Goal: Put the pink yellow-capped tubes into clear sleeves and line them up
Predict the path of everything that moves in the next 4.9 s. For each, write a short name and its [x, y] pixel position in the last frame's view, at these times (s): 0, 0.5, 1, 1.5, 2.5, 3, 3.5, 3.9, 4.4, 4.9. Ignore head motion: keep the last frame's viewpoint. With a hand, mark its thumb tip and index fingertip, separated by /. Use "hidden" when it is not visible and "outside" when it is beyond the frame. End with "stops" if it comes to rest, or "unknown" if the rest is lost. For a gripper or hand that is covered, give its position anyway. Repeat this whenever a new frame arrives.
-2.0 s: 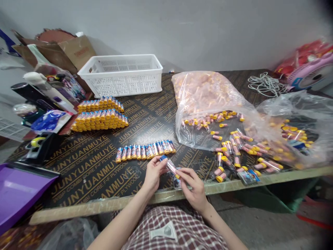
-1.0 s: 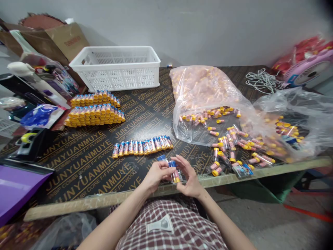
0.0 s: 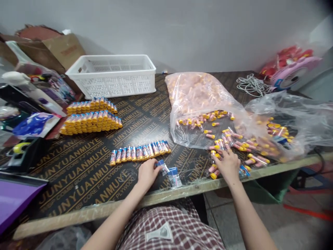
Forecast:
pink tube with yellow cap: hidden [201, 156] [183, 168] [175, 172] [168, 175] [173, 179] [172, 178] [131, 153] hidden hidden
clear sleeve with blue top: [163, 167] [163, 167] [162, 164] [160, 164] [165, 167] [171, 174] [170, 173] [130, 150] hidden hidden
left hand: [160, 165]/[157, 164] [164, 167]/[158, 164] [161, 161]/[161, 163] [158, 160]/[157, 165] [171, 173]/[170, 170] [174, 174]/[174, 179] [173, 173]/[175, 179] [143, 151]/[138, 157] [164, 166]/[161, 166] [169, 170]/[169, 173]
right hand: [212, 154]/[216, 151] [198, 156]/[195, 152] [182, 169]/[178, 161] [171, 172]/[178, 153] [175, 179]/[174, 157] [177, 186]/[173, 160] [176, 186]/[173, 159] [179, 172]/[186, 150] [212, 153]/[216, 150] [200, 154]/[200, 147]

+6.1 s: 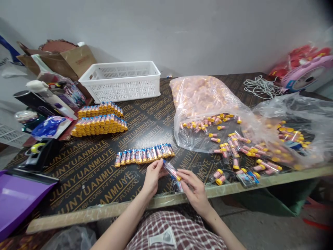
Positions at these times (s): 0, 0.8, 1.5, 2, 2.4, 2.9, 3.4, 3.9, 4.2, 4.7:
pink tube with yellow cap: [174, 174] [178, 184] [149, 162] [139, 158] hidden hidden hidden hidden hidden hidden
clear sleeve with blue top: [169, 167] [177, 179] [147, 159] [139, 155] hidden hidden hidden hidden hidden hidden
pink tube with yellow cap: hidden hidden hidden hidden hidden hidden [194, 171] [189, 167] [183, 171] [176, 178]
clear sleeve with blue top: hidden hidden hidden hidden [179, 181] [179, 181] [178, 180] [168, 166] [167, 165] [171, 170]
pink tube with yellow cap: hidden hidden hidden hidden [205, 179] [201, 185] [192, 167] stops
left hand: [165, 160]/[165, 163] [180, 177]/[177, 178] [152, 157]/[147, 160] [146, 154]/[143, 156] [177, 175]/[174, 177] [175, 174]/[173, 178] [176, 173]/[172, 175] [167, 164]/[165, 166] [163, 161]/[163, 165] [173, 168]/[172, 165]
right hand: [183, 182]/[176, 174] [181, 191]/[179, 164] [193, 171]/[198, 154] [213, 169]/[218, 169] [199, 172]/[204, 168] [196, 175]/[200, 170] [195, 175]/[190, 163] [192, 169]/[192, 165] [188, 179]/[186, 173] [182, 183]/[178, 170]

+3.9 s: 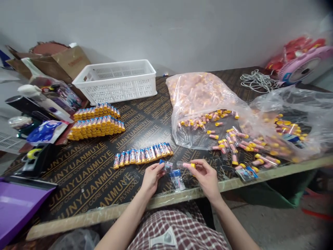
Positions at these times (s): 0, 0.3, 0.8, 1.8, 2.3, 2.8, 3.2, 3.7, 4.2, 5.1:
pink tube with yellow cap: [187, 165] [181, 170] [175, 177] [177, 183] [121, 158] hidden hidden hidden hidden hidden
clear sleeve with blue top: [166, 165] [166, 165] [169, 169] [176, 178] [121, 155] hidden hidden hidden hidden hidden
pink tube with yellow cap: [191, 165] [191, 165] [191, 165] [191, 165] [191, 165] [191, 167] [191, 166] [189, 168] [180, 171] [178, 182]
clear sleeve with blue top: hidden hidden hidden hidden hidden [177, 179] [176, 179] [170, 170] [164, 164] [176, 177]
left hand: [165, 164]/[164, 166] [162, 161]/[162, 165] [171, 167]/[171, 164] [178, 177]/[177, 178] [133, 153]/[127, 156] [171, 171]/[168, 170] [171, 173]/[172, 175] [168, 168]/[163, 165] [159, 159]/[159, 162] [178, 175]/[178, 175]
right hand: [190, 167]/[191, 163] [187, 178]/[185, 172] [181, 182]/[177, 169] [181, 190]/[178, 164] [188, 172]/[194, 152] [188, 164]/[195, 153] [193, 168]/[192, 155] [192, 172]/[189, 167] [187, 179]/[183, 171] [182, 188]/[178, 162]

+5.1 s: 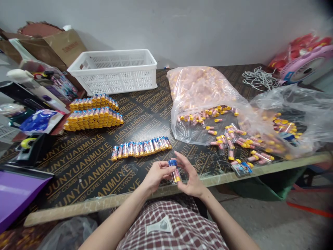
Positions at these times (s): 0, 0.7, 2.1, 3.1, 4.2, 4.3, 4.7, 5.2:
pink tube with yellow cap: [176, 174] [167, 169] hidden hidden hidden hidden hidden hidden
clear sleeve with blue top: [174, 169] [166, 164] hidden hidden hidden hidden hidden hidden
pink tube with yellow cap: hidden hidden [197, 153] [188, 162] [177, 161] [178, 161] [172, 167] [176, 174]
clear sleeve with blue top: hidden hidden [176, 171] [171, 163] [163, 156] [163, 156] [165, 158] [175, 169]
left hand: [176, 168]/[176, 168] [166, 161]/[163, 162] [172, 167]/[170, 170] [171, 165]/[166, 159] [158, 153]/[158, 157] [159, 153]/[159, 157] [167, 157]/[167, 155] [178, 168]/[178, 169]
right hand: [179, 180]/[177, 155] [175, 178]/[180, 152] [201, 146]/[205, 137] [189, 164]/[184, 158] [184, 171]/[181, 163] [183, 172]/[179, 163] [180, 174]/[173, 163] [180, 181]/[176, 157]

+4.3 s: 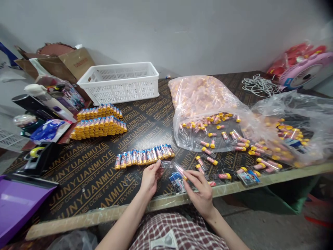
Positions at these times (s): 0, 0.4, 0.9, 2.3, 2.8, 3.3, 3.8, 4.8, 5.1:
pink tube with yellow cap: [181, 171] [175, 176] [179, 184] hidden hidden hidden hidden hidden hidden
clear sleeve with blue top: [166, 165] [168, 167] [178, 179] hidden hidden hidden hidden hidden hidden
pink tube with yellow cap: [200, 170] [200, 170] [200, 170] [201, 166] [198, 171] [193, 171] [182, 173] [179, 186] [179, 185]
clear sleeve with blue top: hidden hidden hidden hidden [177, 181] [169, 169] [167, 166] [177, 181] [178, 180]
left hand: [161, 162]/[162, 166] [169, 166]/[169, 164] [181, 178]/[181, 179] [153, 164]/[151, 166] [171, 178]/[172, 179] [171, 170]/[165, 167] [163, 162]/[162, 166] [181, 178]/[179, 177] [181, 178]/[179, 177]
right hand: [187, 182]/[182, 173] [183, 184]/[176, 173] [183, 191]/[179, 166] [199, 166]/[199, 158] [200, 173]/[198, 160] [193, 174]/[192, 169] [188, 181]/[184, 172] [184, 193]/[178, 167] [184, 193]/[180, 166]

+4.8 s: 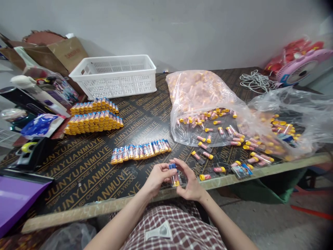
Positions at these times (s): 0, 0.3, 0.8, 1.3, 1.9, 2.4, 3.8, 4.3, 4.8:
pink tube with yellow cap: [175, 178] [176, 178] [172, 172] [166, 146] hidden hidden hidden hidden hidden
clear sleeve with blue top: [174, 174] [174, 173] [170, 166] [164, 144] hidden hidden hidden hidden hidden
pink tube with yellow cap: [196, 156] [196, 156] [196, 156] [196, 156] [196, 156] [195, 154] [173, 169] [177, 177] [176, 176]
clear sleeve with blue top: hidden hidden hidden hidden [174, 175] [173, 174] [169, 162] [175, 172] [174, 171]
left hand: [177, 171]/[176, 170] [178, 171]/[176, 170] [172, 161]/[172, 162] [167, 139]/[162, 133] [172, 172]/[169, 171] [168, 169]/[169, 169] [170, 161]/[170, 158] [178, 170]/[177, 170] [175, 166]/[175, 168]
right hand: [180, 185]/[175, 160] [180, 186]/[177, 160] [174, 178]/[177, 152] [173, 144]/[174, 137] [174, 144]/[174, 137] [194, 154]/[191, 147] [180, 175]/[177, 161] [181, 184]/[175, 159] [181, 180]/[176, 156]

